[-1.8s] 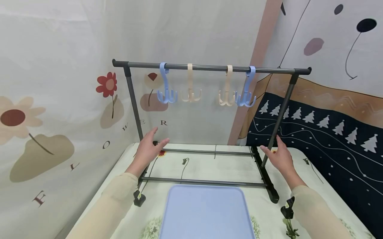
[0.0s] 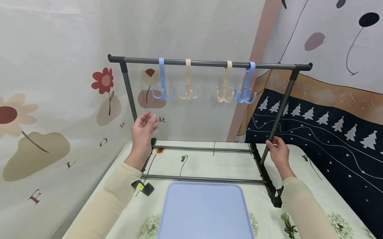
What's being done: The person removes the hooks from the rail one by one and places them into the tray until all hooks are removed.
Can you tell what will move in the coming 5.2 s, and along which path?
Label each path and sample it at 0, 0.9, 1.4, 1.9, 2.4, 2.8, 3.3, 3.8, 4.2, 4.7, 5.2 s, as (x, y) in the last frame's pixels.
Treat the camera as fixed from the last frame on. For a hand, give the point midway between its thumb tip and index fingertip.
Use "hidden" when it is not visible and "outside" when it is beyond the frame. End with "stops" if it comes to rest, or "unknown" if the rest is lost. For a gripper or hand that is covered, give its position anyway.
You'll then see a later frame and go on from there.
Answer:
blue four-prong hook: (163, 81) (163, 81) (163, 81) (163, 81) (165, 81) (164, 80) (164, 79) (159, 68) (155, 65) (165, 86) (177, 114)
left hand: (147, 114) (148, 89) (150, 74) (156, 71) (158, 72) (159, 74) (159, 74) (155, 65) (151, 60) (161, 81) (172, 110)

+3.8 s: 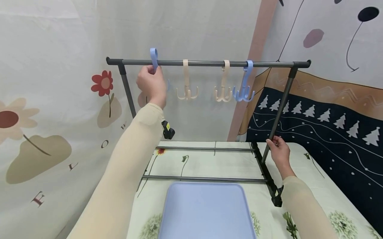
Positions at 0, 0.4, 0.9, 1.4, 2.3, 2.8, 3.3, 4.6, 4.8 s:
blue four-prong hook: (156, 69) (152, 66) (163, 87) (175, 115) (203, 148) (215, 163) (224, 176) (227, 188) (226, 187)
left hand: (152, 66) (148, 61) (159, 82) (170, 110) (199, 145) (211, 160) (220, 174) (220, 182) (218, 178)

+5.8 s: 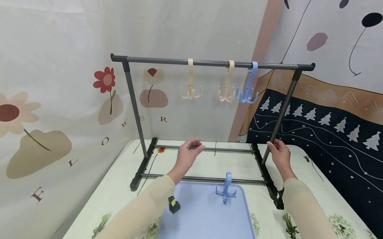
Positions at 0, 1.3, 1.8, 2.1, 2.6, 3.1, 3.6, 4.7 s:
beige four-prong hook: (191, 80) (191, 80) (191, 80) (191, 80) (191, 79) (191, 79) (191, 69) (189, 87)
left hand: (198, 145) (184, 90) (185, 74) (186, 71) (186, 74) (187, 75) (186, 67) (186, 85)

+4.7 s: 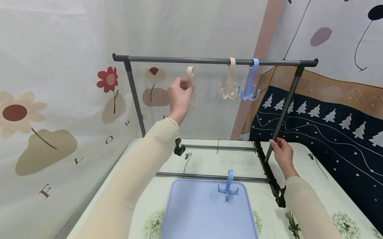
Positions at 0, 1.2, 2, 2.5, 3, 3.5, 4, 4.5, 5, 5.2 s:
beige four-prong hook: (190, 86) (195, 124) (195, 143) (198, 160) (198, 171) (200, 176) (199, 180) (196, 184) stops
left hand: (187, 84) (191, 123) (193, 142) (195, 157) (195, 169) (197, 175) (197, 178) (193, 181) (185, 174) (183, 171)

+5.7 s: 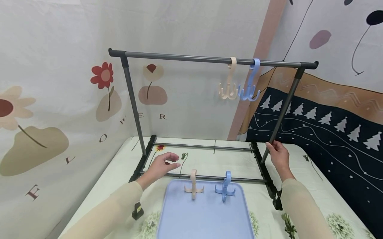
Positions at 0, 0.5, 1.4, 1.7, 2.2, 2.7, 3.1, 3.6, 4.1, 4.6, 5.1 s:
blue four-prong hook: (251, 80) (251, 80) (251, 80) (251, 80) (251, 80) (251, 80) (251, 80) (251, 80) (253, 80) (258, 73) (260, 68)
left hand: (174, 162) (158, 144) (129, 117) (129, 114) stops
right hand: (264, 142) (264, 143) (259, 151) (255, 135) (262, 100) (255, 77) (250, 75) (246, 75) (247, 77) (252, 69) (254, 64)

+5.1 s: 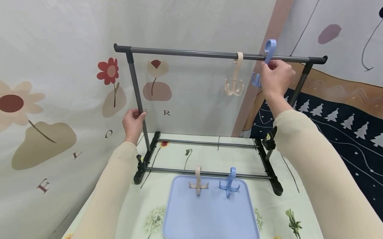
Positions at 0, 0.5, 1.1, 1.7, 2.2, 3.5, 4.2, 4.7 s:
blue four-prong hook: (266, 64) (262, 74) (254, 96) (227, 127) (214, 154) (195, 195) (195, 197) (195, 198)
right hand: (261, 59) (258, 70) (247, 94) (219, 127) (205, 154) (188, 196) stops

